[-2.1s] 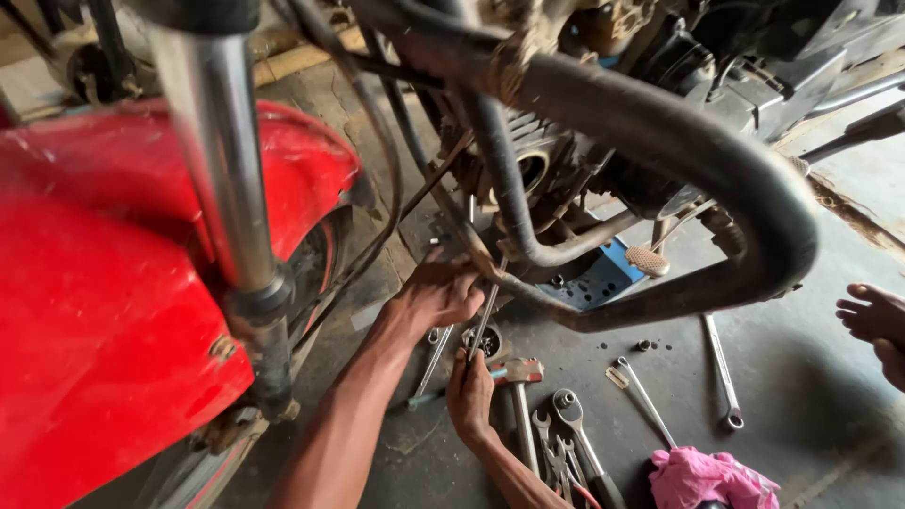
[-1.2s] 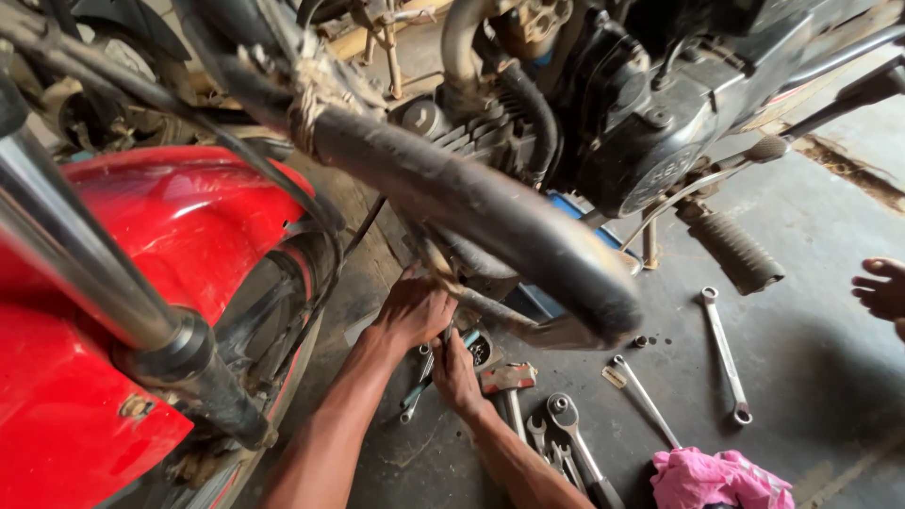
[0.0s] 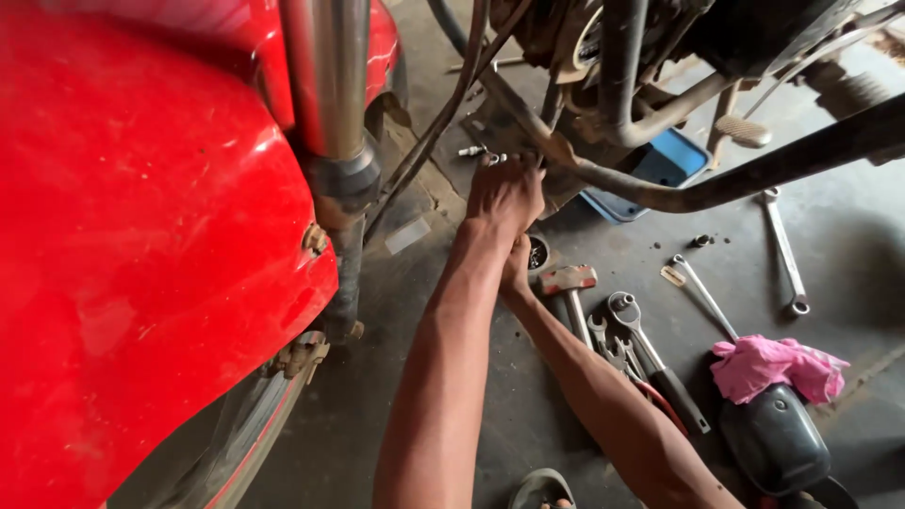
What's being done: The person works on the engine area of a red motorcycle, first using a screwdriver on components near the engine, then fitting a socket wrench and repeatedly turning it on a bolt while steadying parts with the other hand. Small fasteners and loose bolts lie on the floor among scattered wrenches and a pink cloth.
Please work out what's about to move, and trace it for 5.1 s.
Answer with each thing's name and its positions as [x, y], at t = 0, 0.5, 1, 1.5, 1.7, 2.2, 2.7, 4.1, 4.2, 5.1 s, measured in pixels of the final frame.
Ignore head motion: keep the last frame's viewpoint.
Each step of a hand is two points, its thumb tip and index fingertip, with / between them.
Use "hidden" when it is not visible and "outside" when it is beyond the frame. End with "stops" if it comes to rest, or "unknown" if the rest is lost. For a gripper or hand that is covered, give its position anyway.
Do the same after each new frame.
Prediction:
T-handle socket wrench with teal grip: hidden hidden [558, 309] [553, 385] [553, 375] [700, 310] [700, 310] [544, 364] [558, 373] [868, 228]
left hand: [541, 168]/[530, 165] [542, 178]/[536, 171] [568, 185]/[554, 169] [598, 174]/[567, 183] [570, 176]/[541, 167] [556, 173]/[539, 158] [562, 177]/[557, 160] [591, 160]/[574, 149] [590, 164]/[573, 153] [592, 158]/[575, 162]
right hand: [486, 234]/[489, 235] [486, 244]/[490, 257] [515, 312]/[505, 340] [545, 398]/[556, 384] [547, 399]/[558, 385] [716, 152]/[652, 138] [711, 116]/[626, 81] [568, 399]/[564, 377] [577, 387]/[572, 371] [864, 280]/[837, 255]

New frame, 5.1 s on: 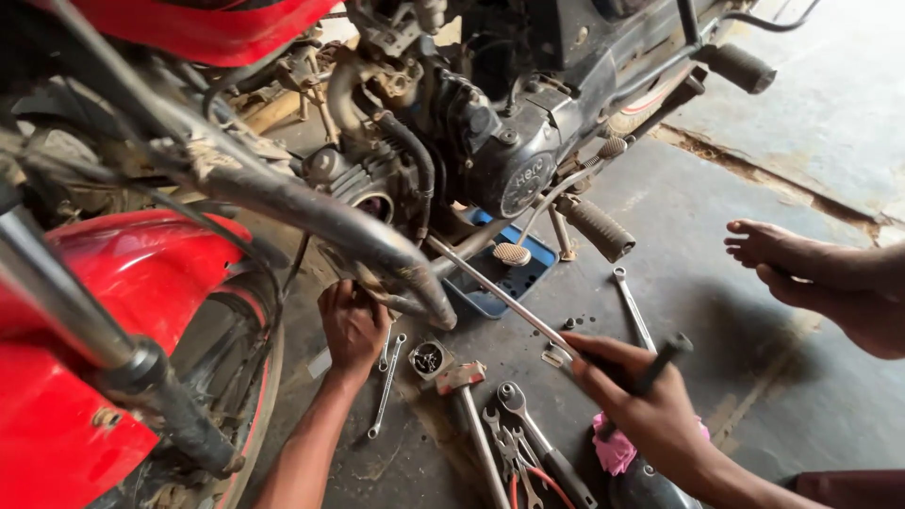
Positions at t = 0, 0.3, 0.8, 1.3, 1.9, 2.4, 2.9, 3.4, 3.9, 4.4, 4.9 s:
T-handle socket wrench with teal grip: [544, 329] [541, 320] [541, 302] [530, 305] [537, 312] [535, 302] [534, 303] [530, 302] [522, 299] stops
left hand: [379, 293]/[373, 296] [377, 288]/[372, 293] [380, 292]/[371, 281] [381, 292]/[372, 290] [517, 400]/[501, 360] [678, 292]/[677, 324] [539, 312]/[552, 320] [524, 283]/[538, 296] [495, 262]/[504, 266] [473, 258]/[493, 253] [449, 237]/[448, 231]
right hand: [570, 368]/[562, 344] [563, 350]/[552, 328] [561, 325]/[548, 309] [563, 331]/[547, 328] [547, 339]/[534, 319] [552, 331]/[551, 312] [563, 355]/[553, 311] [643, 347]/[640, 316] [632, 361]/[618, 367] [614, 355]/[606, 322] [621, 417]/[612, 398]

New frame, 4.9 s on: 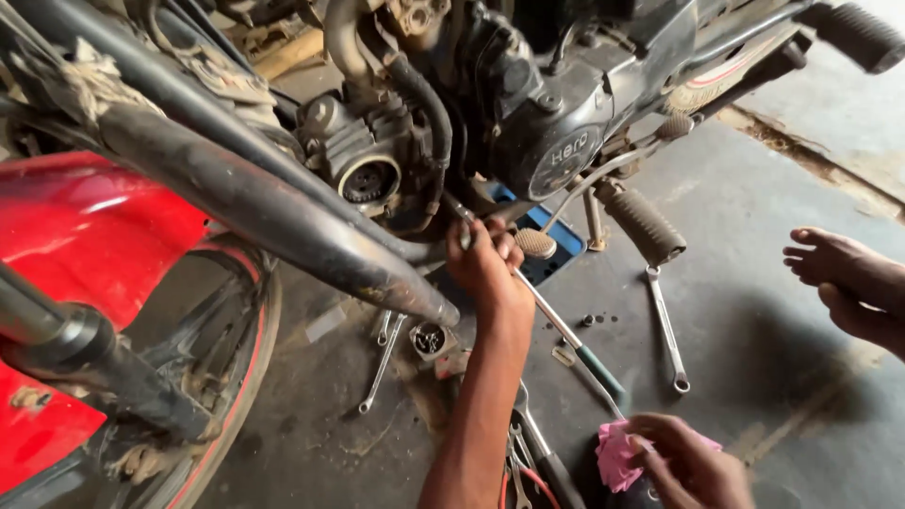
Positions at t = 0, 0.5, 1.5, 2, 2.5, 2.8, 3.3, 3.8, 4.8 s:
T-handle socket wrench with teal grip: [546, 307] [553, 298] [675, 405] stops
left hand: [475, 220]/[475, 213] [455, 205]/[453, 205] [435, 194]/[446, 183] [434, 192]/[450, 177] [442, 182]/[445, 181] [431, 192]/[447, 176] [438, 184]/[451, 179] [442, 181]/[453, 180] [451, 213]/[461, 206]
right hand: [639, 448]/[631, 425] [607, 382]/[599, 330] [708, 488]/[703, 464] [703, 494]/[698, 464] [693, 495]/[698, 470] [699, 495]/[698, 472] [696, 495]/[699, 473] [697, 496]/[698, 474] [692, 505]/[702, 474]

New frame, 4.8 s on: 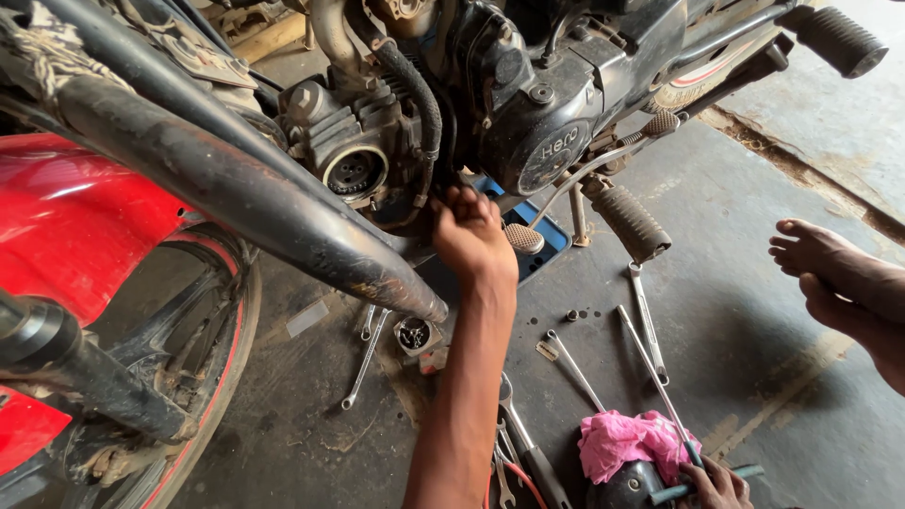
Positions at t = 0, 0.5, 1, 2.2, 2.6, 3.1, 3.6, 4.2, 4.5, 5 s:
black rubber hose with metal pipe end: [427, 105] [427, 105] [427, 105] [444, 130] [433, 138] [426, 121] [414, 88] [429, 149] [441, 155] [476, 90]
left hand: [441, 205]/[452, 198] [455, 373]/[454, 365] [434, 419]/[422, 411] [456, 228]/[439, 212] [446, 238]/[432, 221] [335, 259]/[334, 249] [358, 239]/[355, 220] [367, 225]/[361, 226] [366, 230]/[373, 228] [355, 231]/[366, 224]
right hand: [674, 495]/[684, 465] [673, 490]/[681, 459] [675, 491]/[676, 457] [613, 483]/[615, 438] [597, 464]/[594, 424] [454, 271]/[447, 254] [415, 235]/[412, 228] [412, 227]/[417, 219] [437, 213]/[446, 210] [571, 175]/[573, 164]

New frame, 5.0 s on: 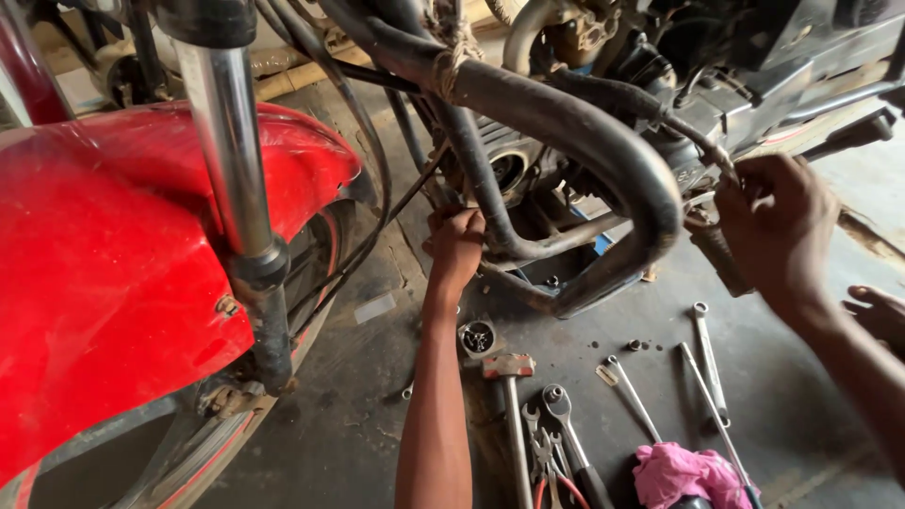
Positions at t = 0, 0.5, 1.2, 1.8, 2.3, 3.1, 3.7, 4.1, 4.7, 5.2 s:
black rubber hose with metal pipe end: [643, 105] [614, 126] [598, 111] [635, 57] [607, 83] [627, 118] [587, 109] [574, 105] [586, 108] [580, 119]
left hand: [479, 217]/[484, 213] [472, 208]/[467, 199] [472, 209]/[471, 202] [473, 210]/[469, 203] [446, 148]/[443, 130] [457, 144]/[439, 127] [476, 117]/[445, 105] [475, 147]/[467, 128] [484, 150]/[478, 148] [498, 121]/[468, 146]
right hand: [721, 188]/[724, 178] [638, 238]/[647, 244] [598, 129]/[603, 93] [629, 66]/[624, 48] [617, 81]/[607, 82] [616, 22]/[600, 58] [624, 12]/[595, 47] [632, 22]/[584, 50] [585, 80]/[577, 72] [588, 104]/[567, 91]

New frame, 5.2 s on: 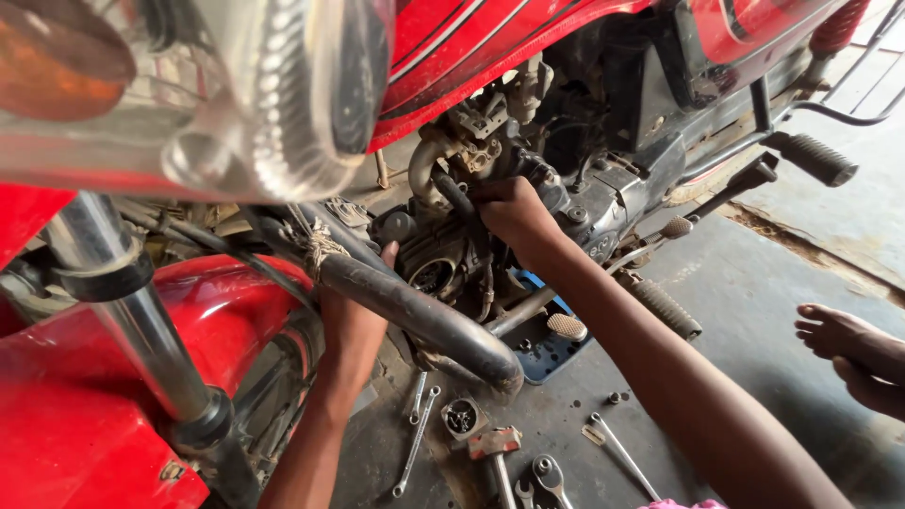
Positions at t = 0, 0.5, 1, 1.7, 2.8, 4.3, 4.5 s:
black rubber hose with metal pipe end: [477, 226] [480, 232] [468, 228] [464, 225] [459, 217] [467, 233] [470, 226]
left hand: [397, 249]/[376, 274] [430, 234]/[417, 183] [455, 171]/[446, 165] [456, 181]/[453, 171] [455, 171]/[450, 163] [451, 179]/[413, 160] [447, 178]/[410, 156]
right hand: [481, 211]/[462, 201] [480, 186]/[471, 192] [482, 189]/[471, 188] [497, 194]/[485, 181] [485, 187]/[474, 187] [603, 460]/[612, 444] [613, 500]/[623, 484]

